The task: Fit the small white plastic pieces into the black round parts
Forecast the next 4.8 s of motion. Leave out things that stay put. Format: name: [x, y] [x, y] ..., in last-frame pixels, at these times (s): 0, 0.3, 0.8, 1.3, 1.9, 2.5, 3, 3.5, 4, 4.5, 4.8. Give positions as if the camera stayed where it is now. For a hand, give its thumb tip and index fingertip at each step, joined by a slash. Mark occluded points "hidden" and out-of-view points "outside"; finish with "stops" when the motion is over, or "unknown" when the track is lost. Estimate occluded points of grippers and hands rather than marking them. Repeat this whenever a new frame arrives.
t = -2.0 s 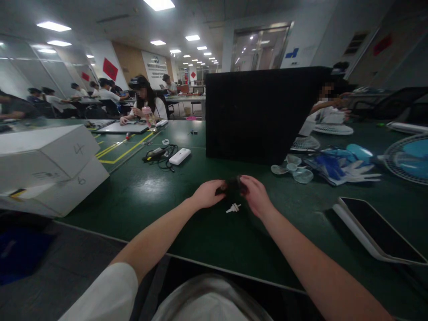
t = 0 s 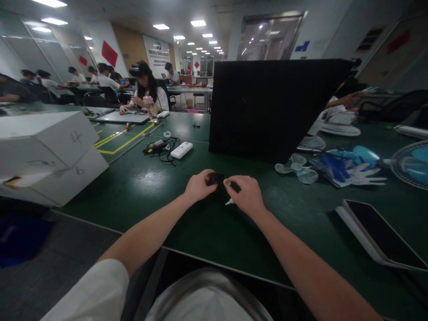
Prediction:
black plastic gear housing: [215, 179] [217, 184] [221, 187] [222, 186] [220, 182] [221, 186] [221, 186] [222, 187] [170, 171] [155, 174] [154, 174]
flat round white gear: [227, 184] [222, 183] [222, 184] [222, 185] [220, 182] [223, 188] [222, 187] [223, 187] [205, 186] [189, 185] [180, 185]
white plastic gear with shaft: [230, 202] [230, 202] [230, 202] [230, 202] [237, 191] [228, 186] [229, 187] [230, 187] [176, 168] hidden hidden
left hand: [216, 186]/[215, 174] [222, 192]/[222, 179] [223, 195]/[223, 182] [221, 190]/[220, 178] [219, 189]/[218, 176] [222, 195]/[222, 182] [221, 194]/[221, 181] [221, 195]/[222, 182] [171, 172]/[168, 164] [155, 176]/[156, 166] [164, 174]/[158, 162]
right hand: [227, 185]/[225, 183] [225, 187]/[221, 186] [228, 189]/[224, 189] [236, 189]/[234, 188] [238, 194]/[234, 192] [233, 184]/[232, 185] [275, 166]/[258, 173] [280, 167]/[265, 173] [280, 166]/[264, 174] [278, 166]/[263, 174] [274, 166]/[261, 175]

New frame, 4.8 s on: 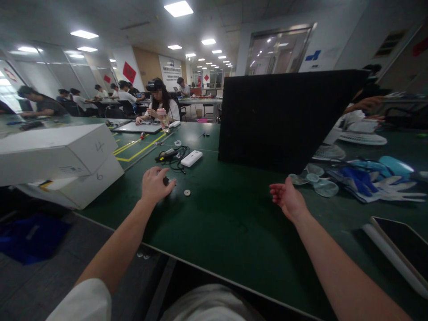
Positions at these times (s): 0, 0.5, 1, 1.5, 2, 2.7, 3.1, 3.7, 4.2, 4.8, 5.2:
black plastic gear housing: [165, 182] [167, 180] [212, 189] [267, 200] [245, 192] [234, 193] [234, 194] [235, 199] [239, 197] [236, 195] [234, 197]
flat round white gear: [187, 193] [187, 193] [187, 193] [187, 193] [187, 193] [187, 193] [258, 213] [242, 199] [238, 198] stops
white plastic gear with shaft: hidden hidden hidden hidden hidden [258, 203] [258, 203] [259, 203] [259, 203] [259, 190] [250, 194]
left hand: [175, 181]/[169, 170] [179, 177]/[172, 172] [218, 194]/[216, 184] [271, 209]/[273, 201] [234, 176]/[238, 175] [233, 201]/[234, 186] [233, 199]/[234, 187] [240, 208]/[240, 194] [239, 202]/[236, 191] stops
right hand: [287, 177]/[273, 186] [287, 177]/[272, 186] [283, 178]/[270, 187] [285, 177]/[270, 188] [245, 201]/[247, 185] [259, 208]/[256, 203] [260, 216]/[251, 210] [247, 204]/[244, 205] [270, 187]/[275, 191] [259, 194]/[260, 187] [253, 193]/[252, 192]

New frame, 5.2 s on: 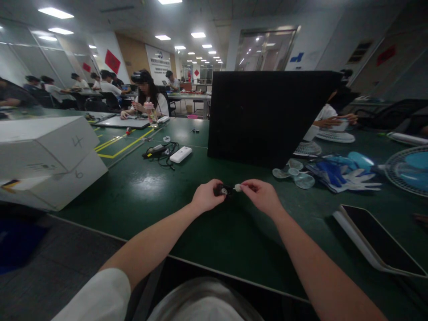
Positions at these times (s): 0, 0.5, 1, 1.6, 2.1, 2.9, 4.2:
black plastic gear housing: [223, 191] [223, 193] [222, 191] [222, 189] [173, 179] [161, 177] [171, 179]
flat round white gear: [224, 192] [225, 194] [223, 191] [223, 190] [175, 179] hidden hidden
white plastic gear with shaft: [237, 187] [231, 195] [231, 190] [231, 189] [181, 178] [161, 179] hidden
left hand: [224, 196]/[223, 185] [227, 200]/[226, 189] [225, 195]/[222, 184] [224, 195]/[222, 184] [178, 182]/[176, 173] [156, 179]/[165, 170] [180, 182]/[177, 174]
right hand: [240, 186]/[240, 186] [232, 195]/[232, 194] [286, 176]/[260, 174] [286, 176]/[260, 174] [284, 176]/[260, 174] [282, 175]/[259, 175] [278, 174]/[258, 176]

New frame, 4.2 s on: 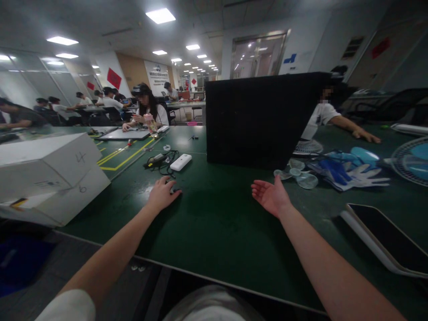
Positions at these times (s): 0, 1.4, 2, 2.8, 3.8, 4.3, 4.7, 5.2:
black plastic gear housing: [171, 188] [235, 191] [216, 191] [221, 201] [217, 191] [221, 199] stops
flat round white gear: hidden hidden hidden [225, 202] [217, 191] [224, 199] stops
white plastic gear with shaft: hidden hidden hidden hidden [253, 191] [234, 199] [231, 199] [229, 200]
left hand: [180, 191]/[177, 183] [233, 198]/[232, 181] [214, 198]/[214, 185] [226, 210]/[227, 195] [217, 198]/[215, 186] [222, 206]/[223, 193] stops
right hand: [278, 176]/[258, 179] [234, 202]/[233, 187] [241, 200]/[243, 199] [228, 199]/[227, 199] [251, 196]/[252, 190] [236, 202]/[232, 198] [230, 205]/[230, 195] [234, 196]/[234, 197]

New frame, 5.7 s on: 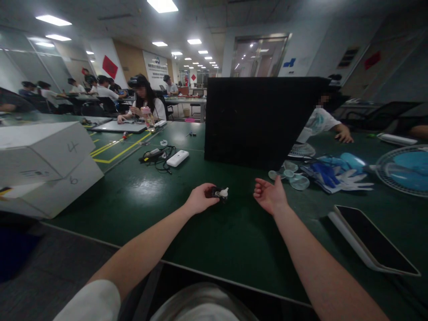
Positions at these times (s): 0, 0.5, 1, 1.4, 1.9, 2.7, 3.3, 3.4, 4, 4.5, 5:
black plastic gear housing: [215, 193] [216, 192] [214, 191] [215, 190] [165, 181] [153, 189] [156, 181] [156, 181] [172, 182] [253, 198] [242, 187]
flat round white gear: [217, 193] [218, 192] [216, 191] [216, 190] hidden hidden hidden hidden hidden hidden [242, 204]
white plastic gear with shaft: [224, 193] [224, 191] [223, 189] [222, 188] [170, 176] hidden hidden hidden hidden hidden [264, 203]
left hand: [218, 200]/[217, 188] [219, 198]/[216, 186] [218, 196]/[216, 185] [216, 193]/[214, 183] [167, 180]/[163, 173] [148, 186]/[152, 175] [161, 181]/[158, 177] [161, 181]/[158, 178] [177, 183]/[177, 180] [255, 203]/[253, 198] [247, 185]/[244, 173]
right hand: [278, 176]/[260, 179] [280, 177]/[261, 178] [279, 177]/[260, 179] [279, 177]/[259, 179] [278, 177]/[259, 179] [276, 176]/[258, 179] [274, 176]/[257, 179] [274, 176]/[257, 180] [274, 176]/[258, 179] [276, 177]/[260, 179] [266, 174]/[255, 180]

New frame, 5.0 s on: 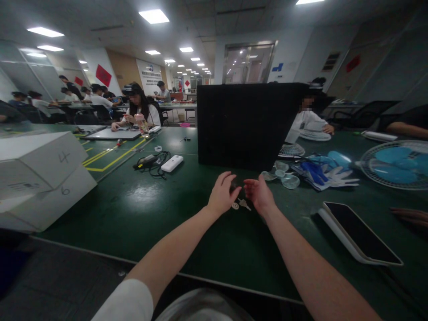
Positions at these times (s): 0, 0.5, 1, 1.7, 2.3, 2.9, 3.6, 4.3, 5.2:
black plastic gear housing: [233, 189] [226, 192] [210, 195] [212, 199] [212, 200] [208, 193] [209, 194] [211, 198] [210, 197]
flat round white gear: [235, 206] [235, 206] [235, 206] [220, 197] [214, 200] [210, 193] [209, 193] [213, 199] [212, 198]
white plastic gear with shaft: [244, 204] [244, 204] [244, 204] [244, 204] [244, 204] [253, 203] [241, 191] [216, 197] [213, 196]
left hand: [238, 187]/[235, 175] [219, 193]/[220, 181] [211, 202]/[211, 188] [215, 207]/[214, 192] [216, 209]/[217, 195] [211, 197]/[209, 187] [211, 198]/[209, 187] [214, 206]/[213, 192] [213, 203]/[213, 191]
right hand: [256, 176]/[247, 181] [222, 200]/[222, 186] [230, 194]/[229, 188] [223, 200]/[222, 200] [220, 204]/[216, 204] [255, 200]/[257, 198] [246, 195]/[246, 188] [226, 195]/[225, 195] [266, 175]/[252, 183]

